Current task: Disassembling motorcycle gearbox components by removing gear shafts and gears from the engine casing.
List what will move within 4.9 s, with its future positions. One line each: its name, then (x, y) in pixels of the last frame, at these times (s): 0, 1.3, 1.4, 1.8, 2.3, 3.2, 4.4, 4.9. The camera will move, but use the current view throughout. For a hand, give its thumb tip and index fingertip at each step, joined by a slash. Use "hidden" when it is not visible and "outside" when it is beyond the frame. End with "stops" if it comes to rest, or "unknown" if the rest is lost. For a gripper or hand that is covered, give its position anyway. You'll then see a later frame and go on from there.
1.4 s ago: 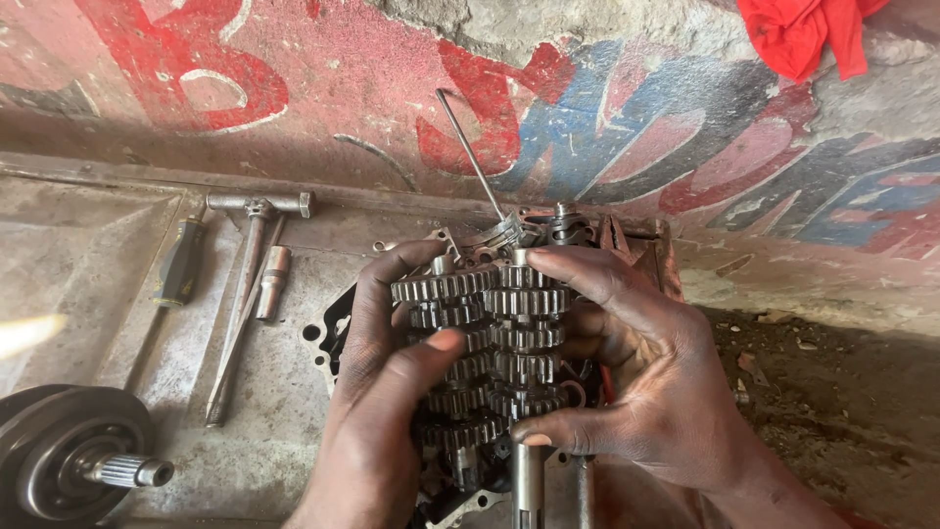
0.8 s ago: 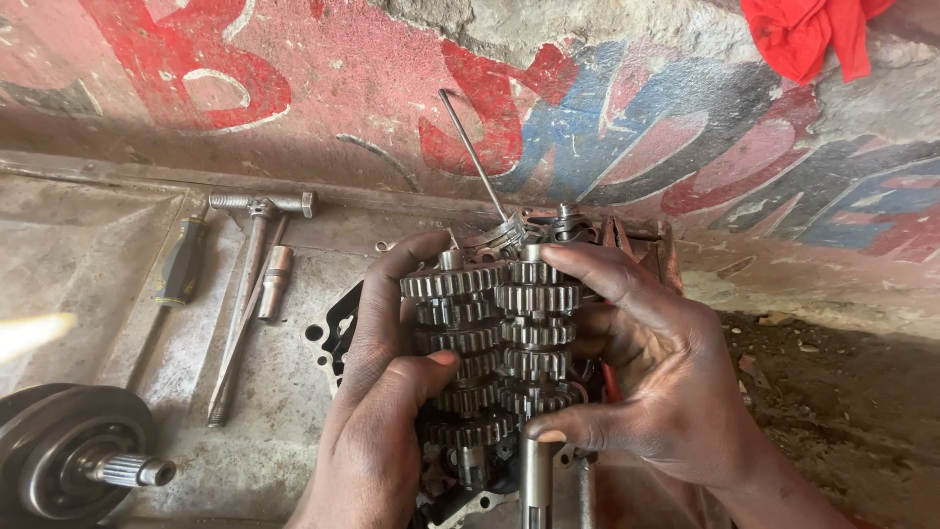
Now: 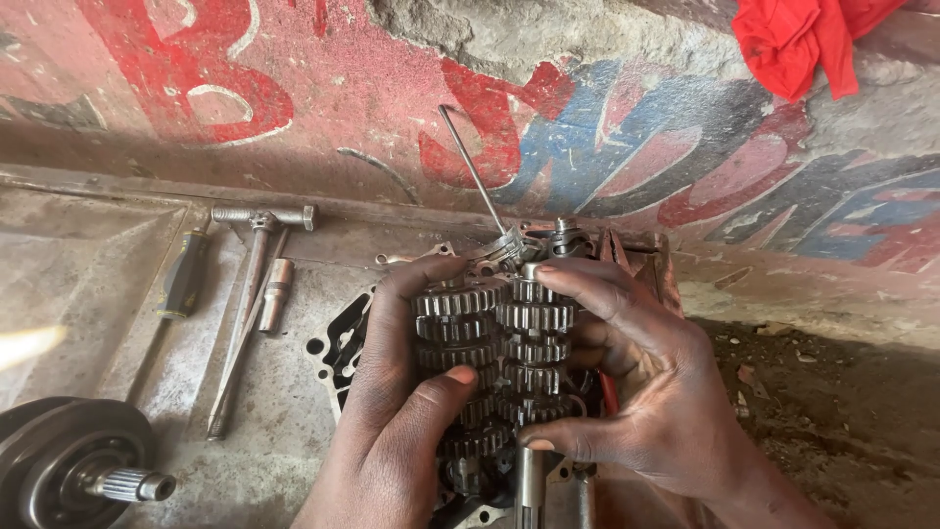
long splined transmission shaft with gears: (535, 389) (530, 388) (530, 388) (531, 390) (531, 390) (528, 388) (515, 384) (517, 382)
large flat gear with slotted face: (463, 297) (452, 295) (450, 293) (451, 295) (453, 298) (449, 289) (435, 290) (435, 290)
left hand: (467, 383)/(471, 269) (459, 366)/(451, 257) (455, 367)/(448, 258) (459, 369)/(446, 260) (461, 368)/(451, 265) (430, 344)/(439, 279) (432, 323)/(431, 267) (434, 341)/(419, 267)
right hand: (532, 446)/(543, 276) (531, 435)/(544, 301) (533, 435)/(546, 299) (535, 441)/(552, 304) (539, 441)/(548, 308) (535, 435)/(548, 299) (519, 428)/(532, 268) (513, 423)/(520, 264)

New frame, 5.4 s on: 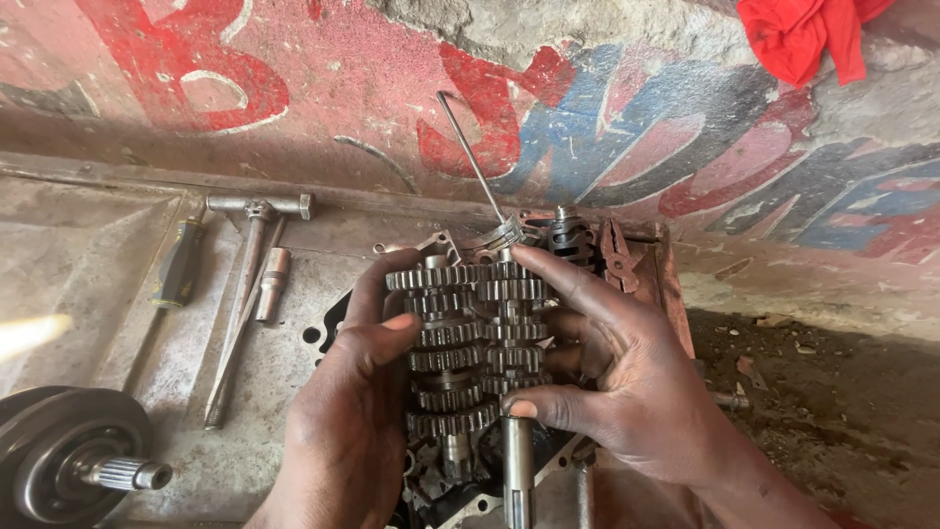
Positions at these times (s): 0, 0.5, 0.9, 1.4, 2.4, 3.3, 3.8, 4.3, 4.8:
short transmission shaft with stacked gears: (445, 361) (410, 354) (364, 328) (376, 335) (499, 399) (384, 378) (386, 361) (369, 346) (370, 341)
long splined transmission shaft with gears: (515, 370) (544, 355) (600, 288) (622, 256) (636, 252) (561, 331) (563, 346) (529, 358) (533, 356)
large flat gear with slotted face: (438, 276) (407, 260) (355, 234) (371, 243) hidden (425, 292) (412, 276) (375, 248) (371, 250)
left hand: (404, 331)/(424, 260) (431, 301)/(422, 273) (376, 278)/(392, 249) (405, 299)/(398, 264) (501, 466)/(510, 333) (385, 274)/(418, 284) (364, 263)/(433, 277) (311, 242)/(414, 263) (313, 247)/(409, 259)
right hand: (514, 409)/(517, 252) (581, 345)/(535, 241) (614, 239)/(561, 245) (645, 213)/(557, 233) (662, 201)/(592, 228) (556, 328)/(553, 229) (526, 374)/(524, 262) (492, 381)/(483, 274) (489, 389)/(488, 271)

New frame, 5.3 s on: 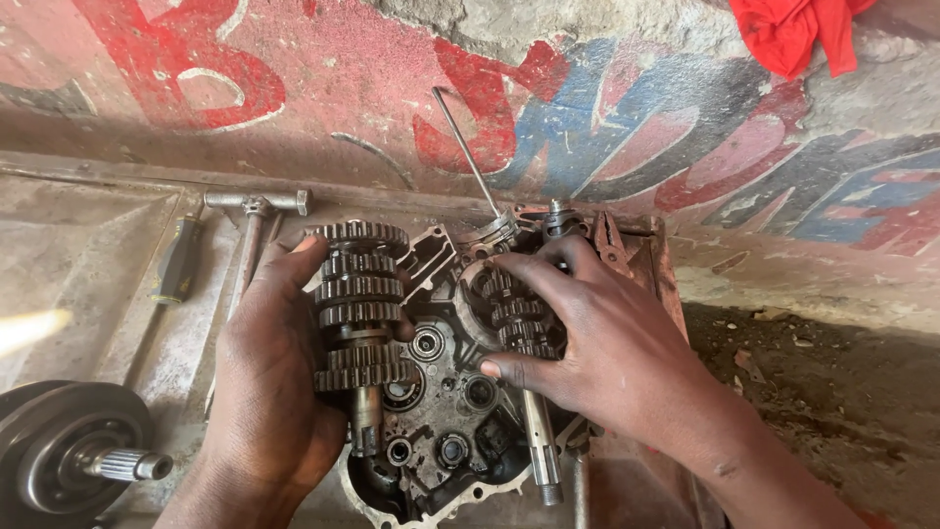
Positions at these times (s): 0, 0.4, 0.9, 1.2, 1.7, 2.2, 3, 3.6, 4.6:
short transmission shaft with stacked gears: (361, 331) (373, 339) (432, 365) (418, 355) (395, 386) (389, 384) (389, 388) (392, 396) (389, 406)
long splined transmission shaft with gears: (527, 345) (516, 305) stops
large flat gear with slotted face: (357, 237) (373, 249) (445, 302) (456, 294) (399, 333) (393, 335) (390, 338) (397, 340) (390, 355)
left hand: (314, 243)/(393, 247) (326, 250)/(337, 246) (389, 316)/(441, 275) (373, 266)/(357, 211) (325, 256)/(333, 268) (381, 288)/(391, 277) (391, 293)/(389, 273) (328, 282)/(395, 304) (325, 281)/(397, 295)
right hand: (480, 371)/(492, 258) (489, 311)/(502, 255) (485, 288)/(414, 287) (487, 313)/(427, 262) (409, 350)/(378, 309) (405, 346)/(374, 308) (412, 333)/(422, 280) (419, 354)/(390, 274) (376, 382)/(368, 341)

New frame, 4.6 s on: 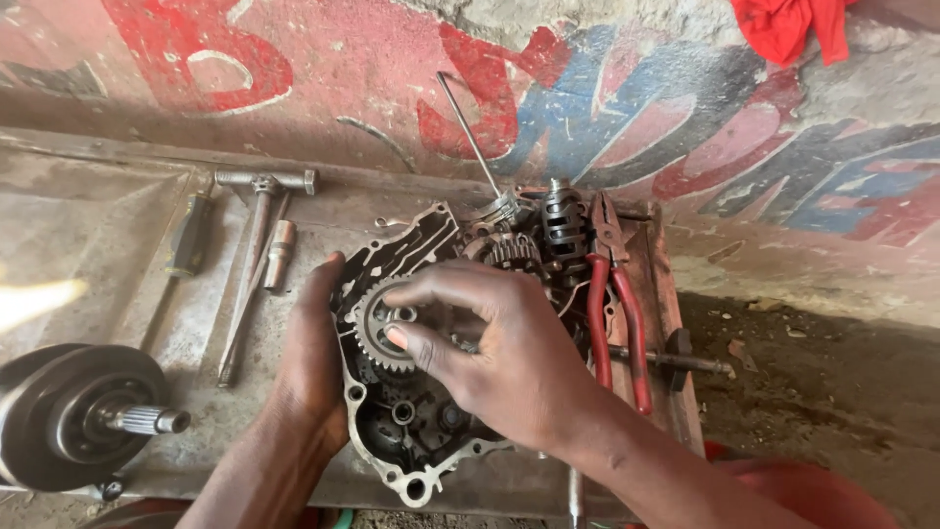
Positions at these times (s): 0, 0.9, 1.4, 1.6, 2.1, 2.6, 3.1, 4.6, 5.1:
long splined transmission shaft with gears: (514, 257) (514, 257) (514, 257) (514, 257) (526, 322) (525, 316) (499, 306) (376, 299) (375, 320)
left hand: (341, 252)/(408, 267) (346, 247)/(405, 269) (351, 249)/(397, 275) (357, 264)/(389, 282) (348, 238)/(341, 222) (356, 218)/(352, 200) (422, 241)/(427, 226) (376, 180)/(411, 212) (384, 209)/(422, 207)
right hand: (390, 342)/(383, 304) (385, 344)/(391, 307) (393, 345)/(396, 310) (445, 304)/(420, 283) (505, 377)/(488, 238) (499, 361)/(502, 234) (478, 337)/(492, 217) (489, 269)/(477, 244) (503, 262)/(473, 257)

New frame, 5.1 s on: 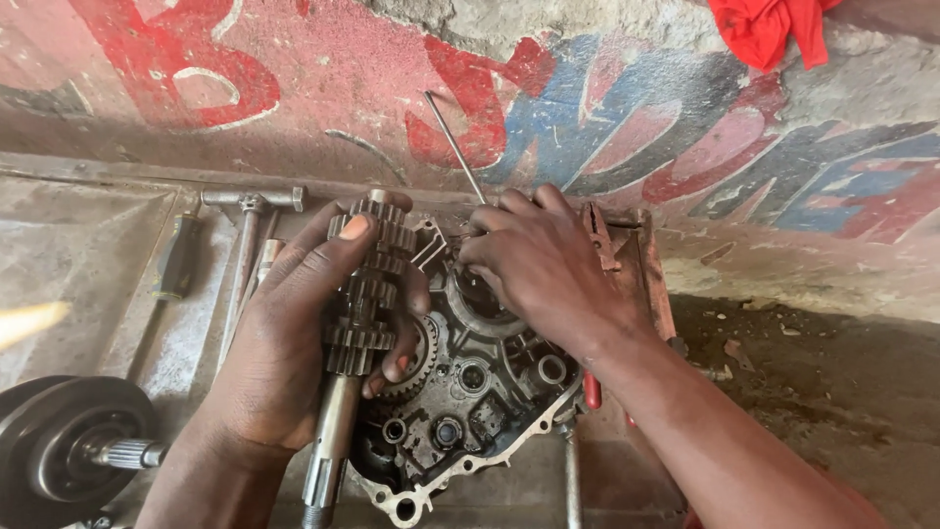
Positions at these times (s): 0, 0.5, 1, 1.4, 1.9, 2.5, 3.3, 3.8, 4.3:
long splined transmission shaft with gears: (355, 338) (396, 358) (418, 375) (407, 365) (383, 285) (446, 268) (513, 223) (508, 229) (503, 242)
small thin metal washer: hidden (474, 219) (457, 245) (438, 236) hidden hidden hidden hidden hidden
left hand: (364, 224)/(403, 220) (422, 240)/(461, 271) (440, 266)/(483, 221) (396, 239)/(458, 243) (325, 191)/(391, 204) (388, 220)/(440, 192) (435, 287)/(441, 273) (410, 291)/(436, 270) (406, 268)/(430, 254)
right hand: (492, 271)/(461, 267) (489, 231)/(492, 222) (479, 257)/(467, 240) (472, 275)/(437, 234) (445, 359)/(426, 198) (429, 364)/(426, 211) (539, 199)/(476, 204) (519, 210)/(479, 239) (505, 222)/(481, 243)

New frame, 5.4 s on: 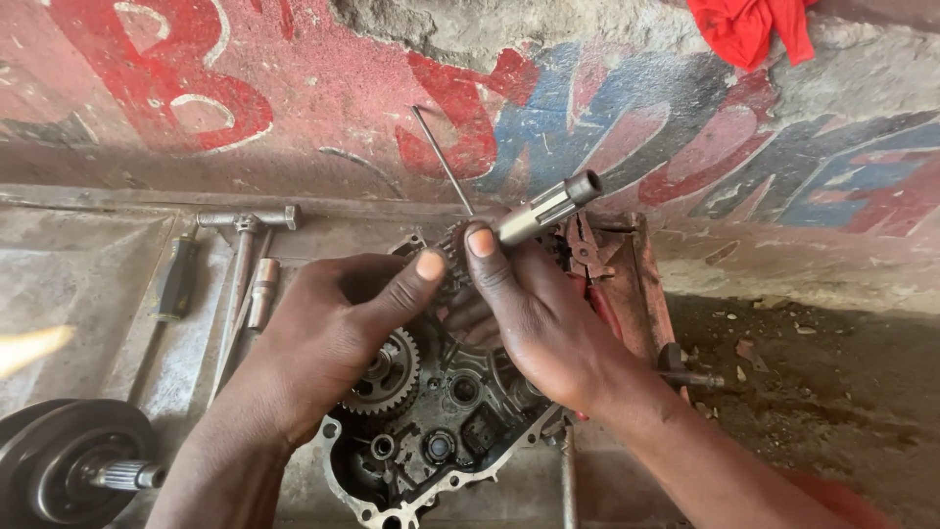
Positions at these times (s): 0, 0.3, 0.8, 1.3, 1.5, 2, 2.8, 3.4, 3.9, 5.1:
long splined transmission shaft with gears: (482, 247) (434, 259) (385, 229) (324, 210) (338, 210) (289, 194) (276, 188) (242, 181) (290, 190) (449, 259)
large flat gear with slotted face: (378, 369) (378, 369) (378, 369) (373, 367) (372, 363) (369, 360) (369, 358) (399, 321) (445, 411) (440, 442)
left hand: (444, 258)/(443, 318) (437, 265)/(454, 283) (340, 231)/(384, 234) (277, 224)/(319, 222) (292, 229)/(325, 223) (232, 224)/(308, 197) (225, 216)/(291, 195) (194, 204)/(290, 196) (240, 219)/(311, 193) (429, 255)/(452, 314)
right hand: (481, 239)/(452, 255) (469, 269)/(399, 269) (396, 331)/(432, 193) (388, 349)/(385, 328) (389, 351)/(380, 322) (382, 349)/(384, 314) (383, 354)/(381, 306) (421, 311)/(399, 267) (438, 441)/(412, 419) (452, 274)/(429, 265)

